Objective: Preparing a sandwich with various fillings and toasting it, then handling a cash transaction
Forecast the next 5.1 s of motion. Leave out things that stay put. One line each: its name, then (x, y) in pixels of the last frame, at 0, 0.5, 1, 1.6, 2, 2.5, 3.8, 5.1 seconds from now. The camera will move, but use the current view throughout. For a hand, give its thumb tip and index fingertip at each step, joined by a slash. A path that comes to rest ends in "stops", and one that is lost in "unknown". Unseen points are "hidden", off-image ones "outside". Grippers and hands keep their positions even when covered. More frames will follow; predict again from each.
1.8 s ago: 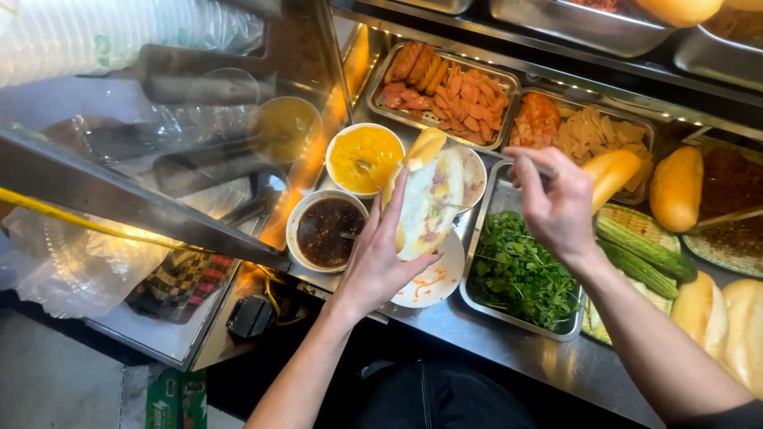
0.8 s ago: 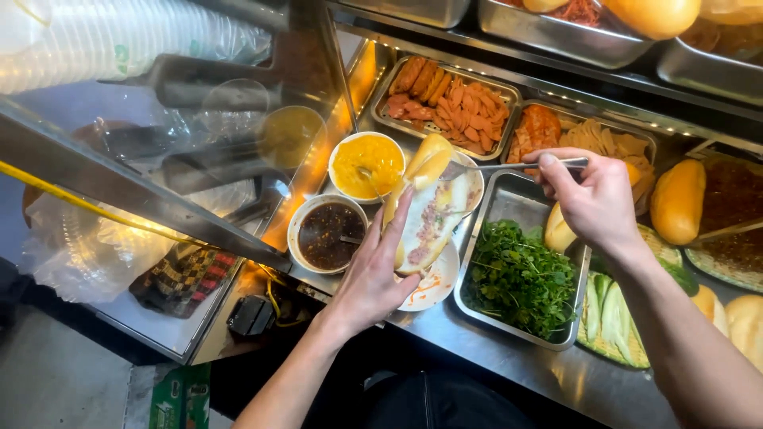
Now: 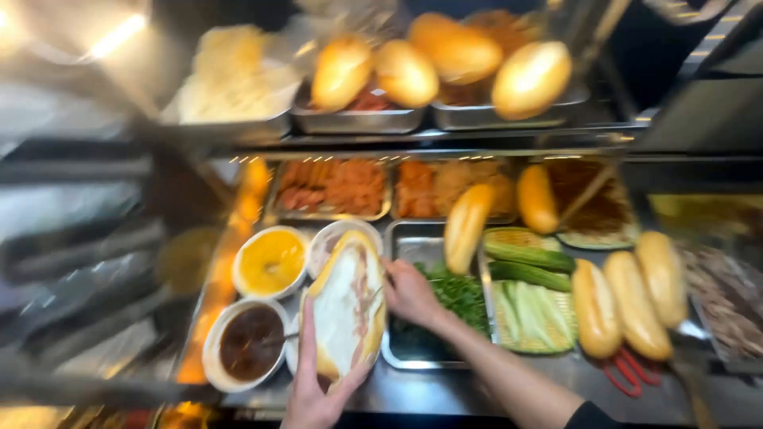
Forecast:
split baguette sandwich: (346, 304) (555, 325) outside (732, 342) (695, 336) (677, 354) (580, 360) (416, 320)
metal pâté spoon: (368, 249) (355, 269) stops
metal tongs: hidden (748, 307) (748, 307) (748, 307) (748, 307) (748, 307) (757, 295) (506, 383)
left hand: (364, 367)/(304, 302) (552, 366)/(512, 293) outside/(749, 321) (752, 407)/(691, 318) (709, 407)/(653, 322) (701, 421)/(631, 329) (623, 414)/(525, 369) (456, 359)/(376, 323)
right hand: (377, 280)/(374, 275) outside outside outside outside outside (762, 328)/outside (537, 403)/(521, 361)

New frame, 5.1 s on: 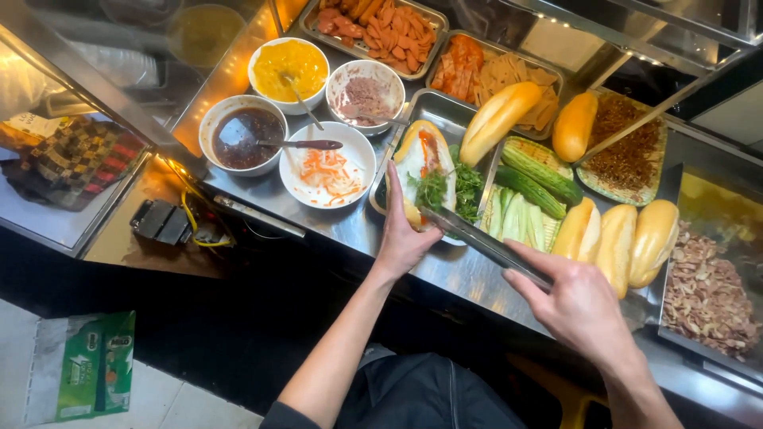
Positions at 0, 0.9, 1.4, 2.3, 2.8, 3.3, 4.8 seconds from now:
split baguette sandwich: (426, 174) (404, 186) (432, 179) (449, 180) (445, 191) (518, 192) outside
metal tongs: (489, 247) (507, 216) (527, 202) (554, 217) (546, 254) (572, 270) outside
bunch of green herbs: (432, 188) (408, 168) (435, 195) (448, 201) (443, 208) (514, 220) (762, 306)
bunch of green herbs: hidden (457, 192) (446, 154) (456, 157) (456, 169) (536, 173) outside
cucumber slice: hidden hidden hidden hidden (511, 213) (532, 190) outside
left hand: (446, 223)/(386, 161) (427, 231)/(361, 179) (455, 224)/(393, 167) (464, 236)/(408, 166) (456, 246)/(408, 174) (529, 255)/(482, 174) outside/(741, 247)
right hand: (506, 275)/(507, 242) (518, 238)/(524, 211) (541, 239)/(547, 207) (553, 259)/(572, 225) (553, 283)/(561, 263) (567, 312)/(590, 285) outside

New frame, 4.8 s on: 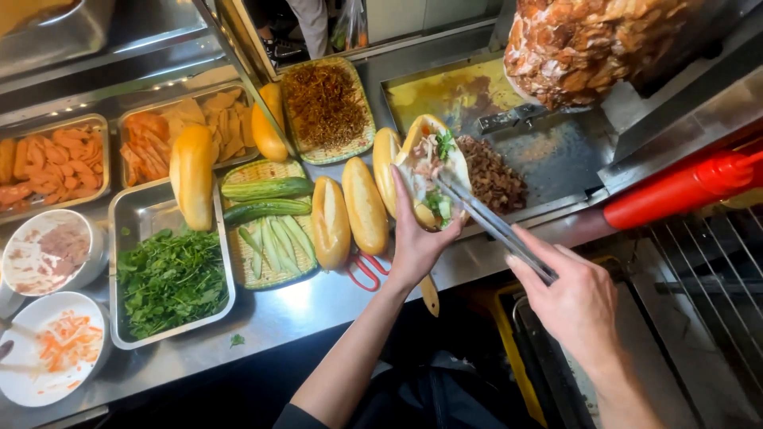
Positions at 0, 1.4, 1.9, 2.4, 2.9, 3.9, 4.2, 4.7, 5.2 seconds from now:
split baguette sandwich: (432, 170) (421, 173) (395, 183) (422, 196) (464, 184) outside outside outside outside
metal tongs: (495, 226) (488, 234) (445, 226) (535, 212) (534, 209) (144, 354) (53, 372) (18, 410) outside
bunch of green herbs: (445, 144) (426, 142) (399, 148) (430, 168) (477, 153) (17, 411) outside outside outside
portion of chopped meat: (426, 161) (423, 171) (398, 199) (423, 202) (470, 198) outside outside outside outside
pickled carrot and radish shreds: hidden hidden hidden hidden hidden hidden (38, 373) outside outside
left hand: (461, 218)/(390, 167) (407, 206)/(378, 168) (381, 222)/(353, 179) (404, 229)/(383, 186) (454, 222)/(423, 181) outside outside outside outside
right hand: (510, 264)/(516, 225) (510, 275)/(520, 230) (465, 270)/(476, 225) (546, 233)/(553, 207) (549, 242)/(553, 212) (192, 357)/(188, 315) (101, 363)/(87, 335) (82, 404)/(62, 376) outside

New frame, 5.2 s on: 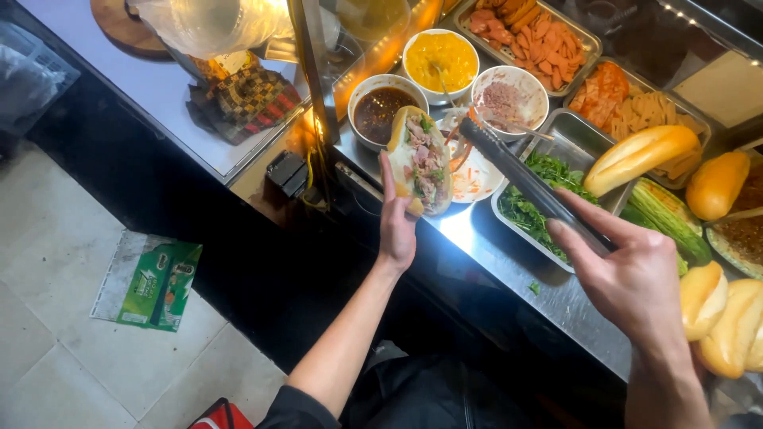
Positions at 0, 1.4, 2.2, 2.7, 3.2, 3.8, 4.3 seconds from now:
split baguette sandwich: (420, 161) (505, 191) (446, 195) (348, 170) (346, 153) (368, 109) (377, 100)
metal tongs: (534, 188) (561, 197) (564, 230) (568, 236) stops
sauce ladle with dark brown handle: (434, 130) (434, 130) (434, 130) (424, 126) (445, 103) (491, 101) (486, 129)
bunch of green herbs: (426, 124) hidden (449, 152) (351, 127) (351, 115) (364, 83) (377, 54)
portion of chopped meat: (426, 161) (512, 195) (454, 198) (354, 175) (350, 159) hidden hidden
pickled carrot and radish shreds: (460, 123) (508, 201) (444, 200) (355, 173) (352, 156) (377, 116) (374, 116)
left hand: (409, 197)/(382, 154) (491, 237)/(453, 179) (436, 240)/(393, 192) (337, 215)/(304, 167) (331, 192)/(306, 148) (348, 129)/(328, 100) (345, 113)/(335, 88)
right hand: (551, 229)/(562, 193) (585, 239)/(591, 201) (572, 263)/(591, 248) (460, 122)/(461, 124) (478, 104)/(477, 97) (542, 101)/(537, 97) (547, 136)/(542, 133)

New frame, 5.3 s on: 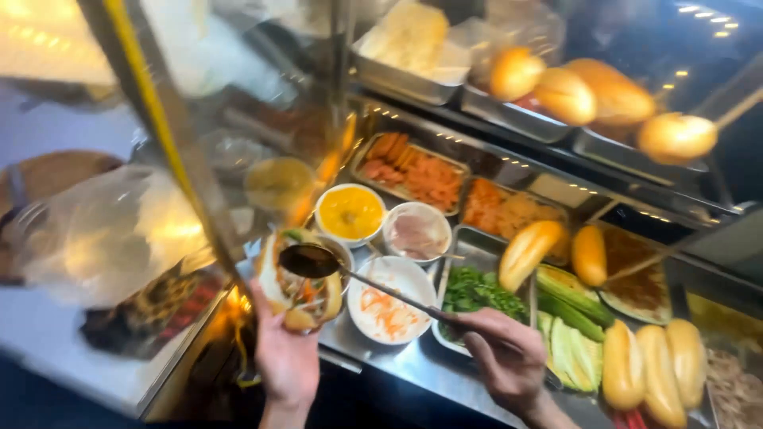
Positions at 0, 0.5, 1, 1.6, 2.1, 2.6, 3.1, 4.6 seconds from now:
split baguette sandwich: (298, 281) (318, 289) (338, 296) (404, 302) (510, 326) (651, 368) (722, 396) (685, 407)
metal tongs: (510, 336) (510, 336) (510, 336) (492, 331) (522, 337) (599, 375) stops
sauce ladle with dark brown handle: (387, 290) (360, 286) (366, 304) stops
pickled carrot and radish shreds: (304, 290) (323, 295) (343, 299) (408, 301) (513, 327) (654, 374) (726, 402) (691, 408)
right hand: (467, 333)/(457, 317) (375, 306)/(373, 295) (442, 322)/(439, 303) (502, 352)/(516, 336) (517, 354)/(524, 334) (684, 400)/(660, 364) (753, 428)/(702, 381) outside/(702, 400)

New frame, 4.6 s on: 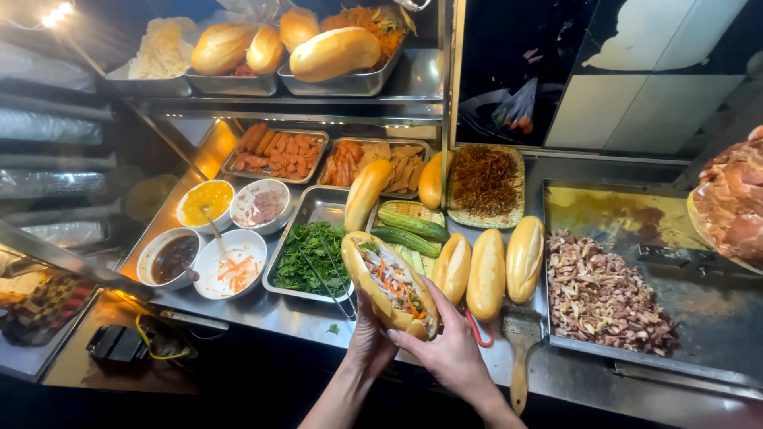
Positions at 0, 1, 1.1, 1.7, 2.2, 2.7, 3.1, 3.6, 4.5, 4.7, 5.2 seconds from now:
split baguette sandwich: (390, 286) (384, 285) (385, 283) (390, 277) (406, 275) (420, 271) (466, 275) (474, 277) (371, 264) (334, 267) (223, 255)
pickled carrot and radish shreds: (397, 286) (384, 274) (384, 273) hidden hidden hidden hidden hidden (370, 251) (334, 264) (223, 258)
left hand: (360, 292)/(398, 263) (357, 285)/(400, 267) (357, 283)/(399, 267) (375, 262)/(398, 255) (399, 260)/(417, 261) (388, 262)/(404, 248) (341, 270)/(344, 266) (368, 255)/(376, 250) (382, 257)/(342, 249) (328, 264)/(311, 252) (199, 259)/(219, 246)
right hand: (391, 336)/(422, 278) (396, 324)/(412, 276) (395, 323)/(411, 275) (398, 326)/(422, 275) (415, 323)/(439, 283) (435, 310)/(448, 284) (476, 315)/(493, 291) (483, 313)/(497, 291) (384, 313)/(403, 276) (359, 296)/(372, 271) (320, 297)/(343, 276)

